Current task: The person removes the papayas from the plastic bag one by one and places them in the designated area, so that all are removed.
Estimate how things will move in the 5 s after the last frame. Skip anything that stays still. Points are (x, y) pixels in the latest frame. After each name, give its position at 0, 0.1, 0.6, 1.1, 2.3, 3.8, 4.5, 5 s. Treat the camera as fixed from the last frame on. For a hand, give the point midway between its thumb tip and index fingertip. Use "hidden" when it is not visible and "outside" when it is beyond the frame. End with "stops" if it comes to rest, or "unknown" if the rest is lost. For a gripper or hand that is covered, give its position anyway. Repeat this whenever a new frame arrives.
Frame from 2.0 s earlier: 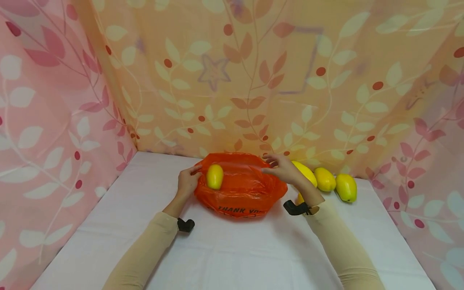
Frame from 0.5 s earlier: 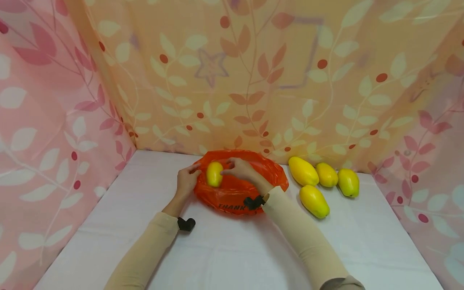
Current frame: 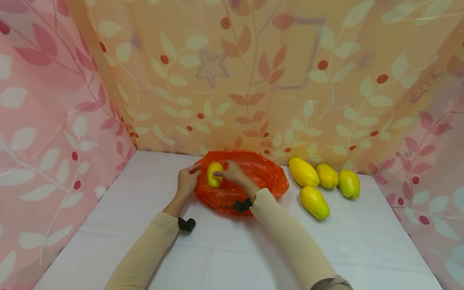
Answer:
yellow papaya: (215, 175) (215, 175) (215, 175) (214, 175) (216, 174) (240, 165) (261, 162) (279, 162)
right hand: (216, 168) (215, 168) (214, 169) (212, 170) (214, 170) (238, 160) (259, 156) (280, 156)

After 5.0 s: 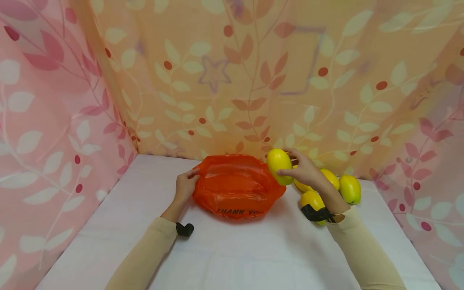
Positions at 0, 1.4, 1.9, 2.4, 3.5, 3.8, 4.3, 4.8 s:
yellow papaya: (280, 167) (321, 176) (329, 180) (335, 185) (344, 197) (345, 199) (343, 205) (341, 210)
right hand: (281, 160) (320, 168) (329, 173) (334, 178) (343, 191) (344, 194) (343, 200) (341, 206)

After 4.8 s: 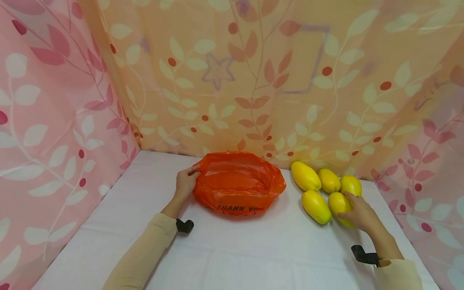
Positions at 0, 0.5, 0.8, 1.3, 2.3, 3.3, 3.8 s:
right hand: (342, 206) (340, 208) (340, 208) (340, 208) (343, 203) (333, 191) unknown

